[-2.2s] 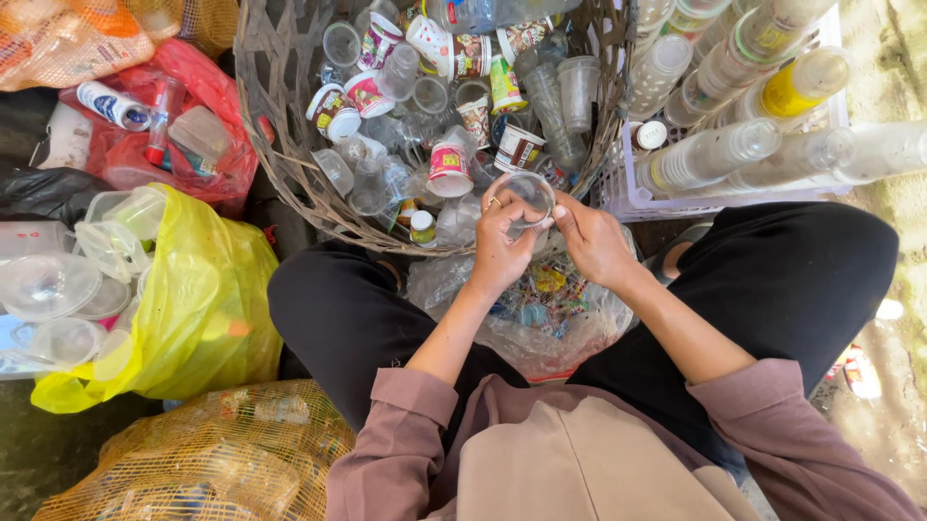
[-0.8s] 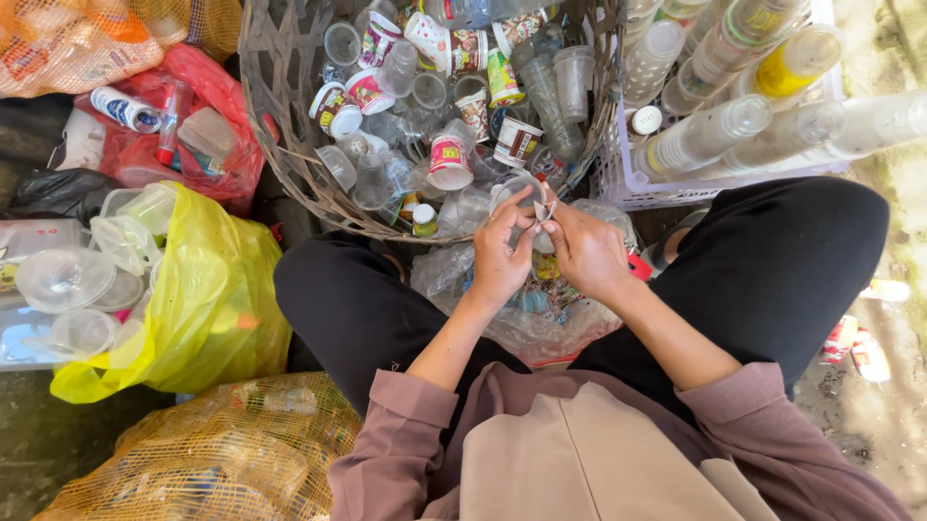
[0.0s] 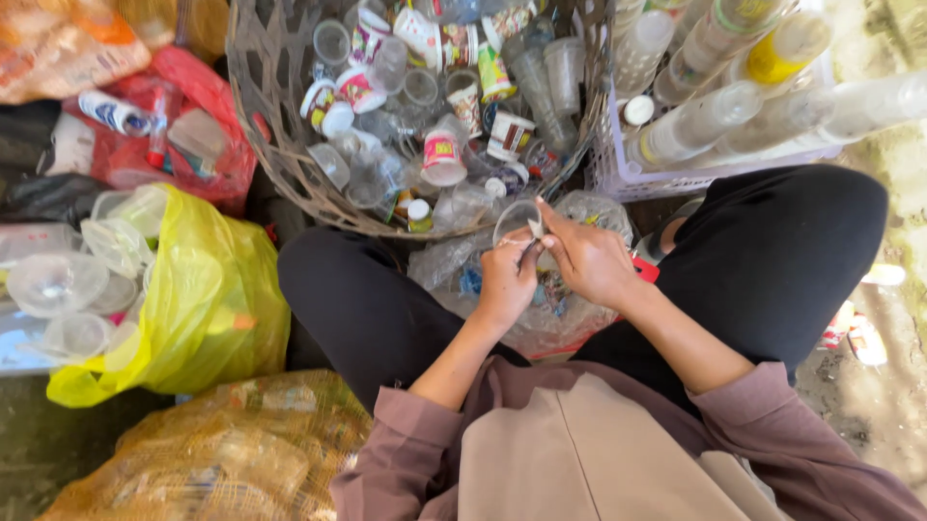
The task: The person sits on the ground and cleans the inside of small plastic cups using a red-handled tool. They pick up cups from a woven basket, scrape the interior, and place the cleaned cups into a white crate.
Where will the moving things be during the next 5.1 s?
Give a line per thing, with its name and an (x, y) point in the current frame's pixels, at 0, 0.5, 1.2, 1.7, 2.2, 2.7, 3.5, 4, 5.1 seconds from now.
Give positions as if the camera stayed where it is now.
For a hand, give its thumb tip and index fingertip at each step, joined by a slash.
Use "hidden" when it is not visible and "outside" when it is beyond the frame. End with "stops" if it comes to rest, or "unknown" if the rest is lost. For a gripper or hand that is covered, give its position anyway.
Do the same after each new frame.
clear plastic cup: (521, 229) (516, 229) (528, 238) (521, 229) (528, 234) (535, 238) (539, 243) (530, 226) (521, 234)
left hand: (543, 244)/(548, 248) (539, 241)/(538, 250) (557, 257)/(544, 268) (540, 246)/(541, 248) (552, 255)/(545, 257) (556, 263)/(547, 268) (557, 266)/(551, 263) (542, 226)/(488, 192) (557, 237)/(507, 207)
right hand: (547, 240)/(538, 205) (550, 238)/(535, 206) (563, 224)/(550, 211) (553, 241)/(539, 206) (560, 230)/(550, 216) (562, 235)/(550, 218) (565, 225)/(554, 205) (573, 221)/(548, 199) (562, 232)/(536, 214)

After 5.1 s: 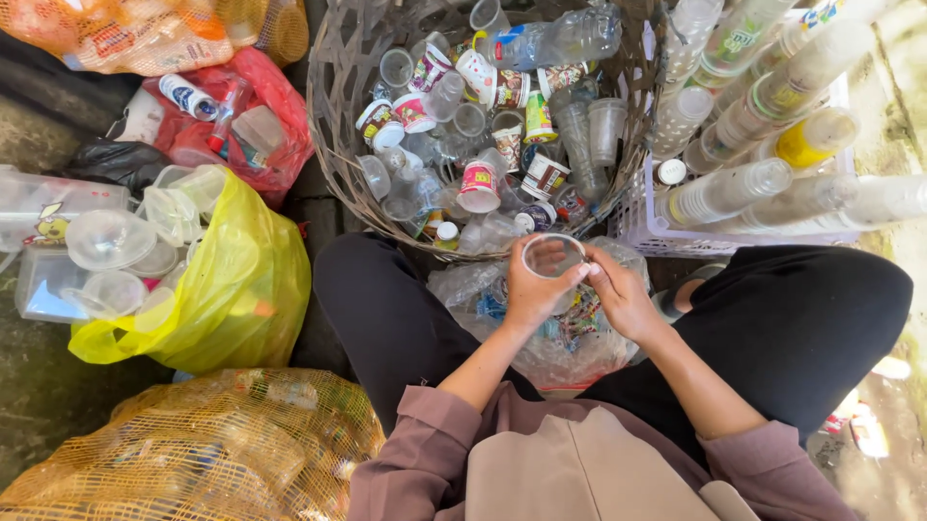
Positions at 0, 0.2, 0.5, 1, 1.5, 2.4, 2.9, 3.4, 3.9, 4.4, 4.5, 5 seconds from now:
left hand: (588, 271)/(542, 237) (589, 267)/(548, 237) (592, 266)/(549, 237) (584, 269)/(546, 229) (585, 278)/(549, 229) (573, 268)/(544, 228) (590, 281)/(557, 227) (582, 278)/(560, 231) (591, 287)/(551, 234) (579, 276)/(542, 244) (579, 276)/(543, 245) (591, 280)/(564, 239)

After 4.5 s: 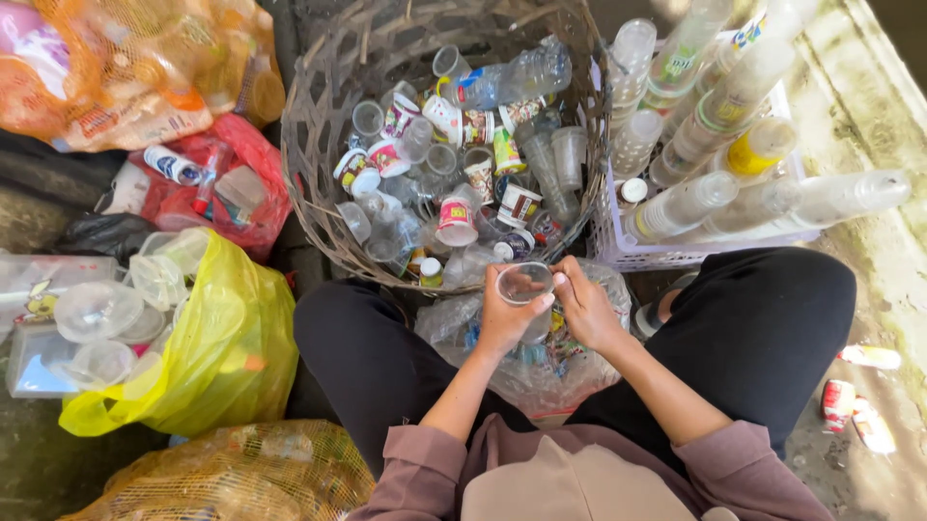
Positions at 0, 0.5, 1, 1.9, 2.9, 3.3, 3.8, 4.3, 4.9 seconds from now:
red-handled utility knife: hidden hidden hidden (572, 305) (581, 302) (590, 305) (594, 315) (590, 304) (586, 321)
left hand: (552, 299)/(516, 273) (562, 301)/(534, 265) (549, 296)/(530, 265) (548, 293)/(504, 250) (546, 303)/(517, 255) (553, 325)/(528, 266) (563, 326)/(538, 265) (555, 310)/(518, 254) (536, 300)/(507, 254)
right hand: (558, 277)/(546, 275) (566, 271)/(546, 267) (559, 278)/(538, 272) (547, 281)/(530, 247) (556, 278)/(532, 262) (562, 278)/(549, 281) (565, 282)/(557, 275) (571, 284)/(552, 270) (558, 305)/(541, 288)

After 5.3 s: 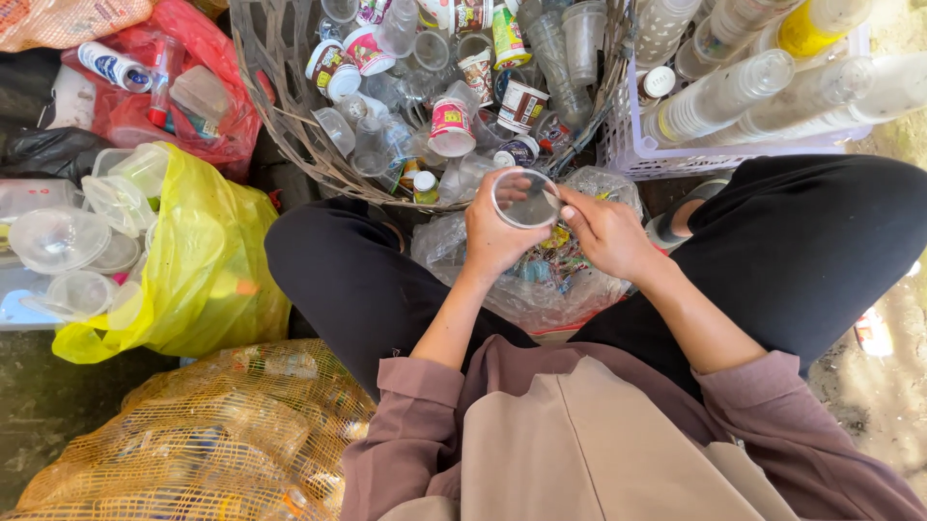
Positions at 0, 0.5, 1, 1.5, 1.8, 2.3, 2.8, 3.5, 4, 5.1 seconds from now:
red-handled utility knife: (598, 229) (599, 221) (603, 224) (592, 226) (601, 226) (620, 221) (597, 227) (610, 216) (602, 217) (602, 218)
left hand: (550, 228)/(521, 171) (548, 232)/(526, 175) (555, 249)/(541, 192) (547, 235)/(529, 185) (555, 225)/(536, 187) (557, 236)/(527, 172) (554, 234)/(530, 185) (544, 219)/(514, 159) (546, 225)/(522, 165) (561, 216)/(539, 172)
right hand: (568, 212)/(554, 190) (562, 206)/(550, 191) (566, 205)/(550, 187) (556, 210)/(553, 209) (572, 197)/(556, 195) (585, 208)/(564, 184) (562, 211)/(550, 196) (579, 208)/(562, 174) (571, 205)/(546, 167) (569, 188)/(549, 184)

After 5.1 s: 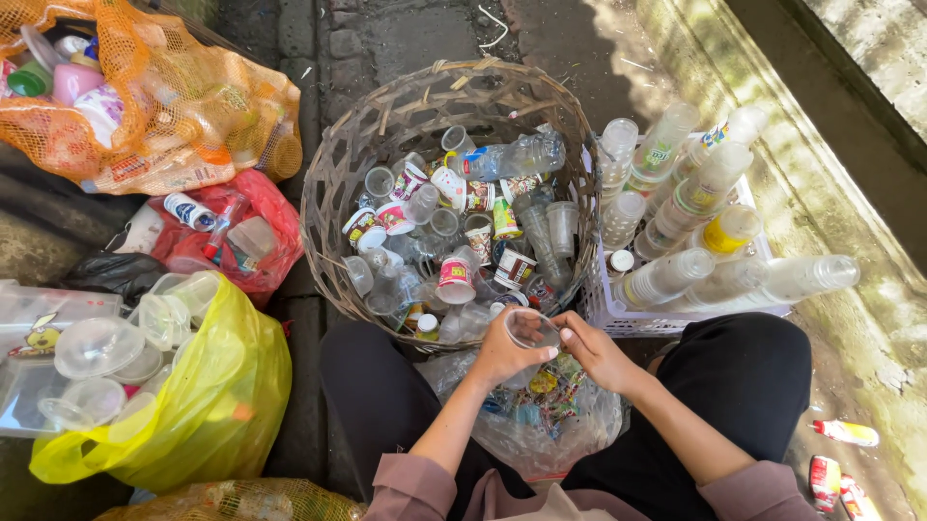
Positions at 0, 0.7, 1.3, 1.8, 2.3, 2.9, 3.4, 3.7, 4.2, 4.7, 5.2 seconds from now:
clear plastic cup: (529, 340) (534, 339) (528, 337) (525, 331) (531, 333) (531, 320) (519, 302) (519, 305) (538, 320) (528, 305) (514, 295)
red-handled utility knife: (591, 356) (594, 364) (593, 362) (591, 356) (587, 350) (589, 327) (590, 329) (588, 332) (590, 333) (583, 342) (590, 331)
left hand: (556, 354)/(537, 316) (554, 348)/(542, 321) (547, 329)/(529, 313) (544, 327)/(528, 309) (548, 338)/(541, 321) (553, 338)/(537, 300) (540, 327)/(524, 282) (540, 331)/(527, 287) (561, 344)/(545, 303) (559, 337)/(520, 276) (541, 320)/(510, 273)
right hand: (562, 329)/(546, 325) (564, 319)/(558, 333) (562, 323)/(545, 319) (568, 317)/(548, 314) (562, 325)/(543, 326) (565, 301)/(552, 311) (570, 313)/(551, 290) (562, 317)/(545, 299) (562, 303)/(550, 309) (554, 307)/(545, 298) (568, 311)/(550, 312)

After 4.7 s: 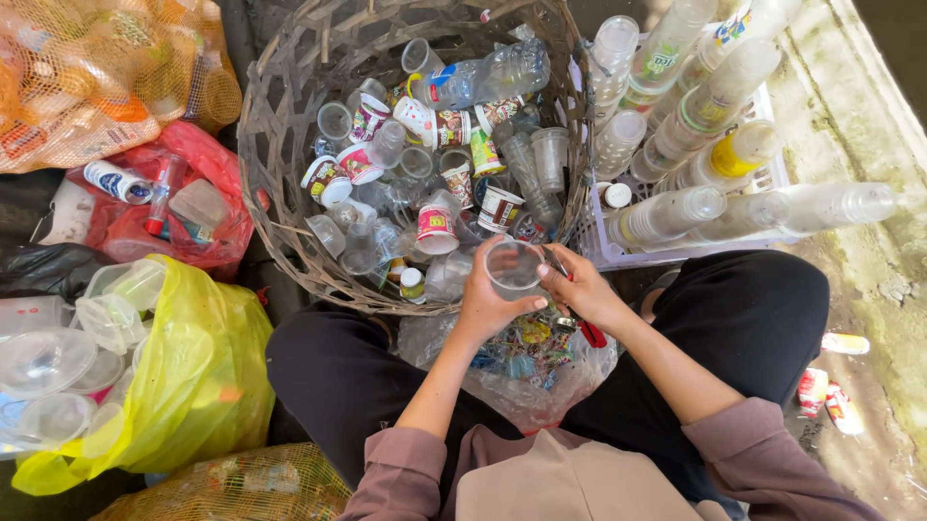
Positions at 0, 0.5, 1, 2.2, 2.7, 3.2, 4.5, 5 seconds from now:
clear plastic cup: (514, 269) (497, 258) (501, 267) (503, 288) (503, 298) (504, 303) (504, 314) (508, 332)
red-handled utility knife: (577, 304) (584, 293) (586, 289) (590, 293) (591, 292) (590, 293) (579, 298) (588, 291)
left hand: (550, 304)/(502, 235) (530, 284)/(491, 233) (524, 293)/(501, 240) (517, 324)/(515, 274) (514, 334)/(518, 286) (515, 338)/(525, 296) (504, 342)/(527, 310) (508, 340)/(536, 334)
right hand: (543, 268)/(532, 257) (558, 273)/(538, 273) (550, 277)/(544, 270) (541, 299)/(551, 292) (543, 303)/(552, 294) (545, 306)/(557, 300) (535, 315)/(550, 310) (538, 302)/(547, 303)

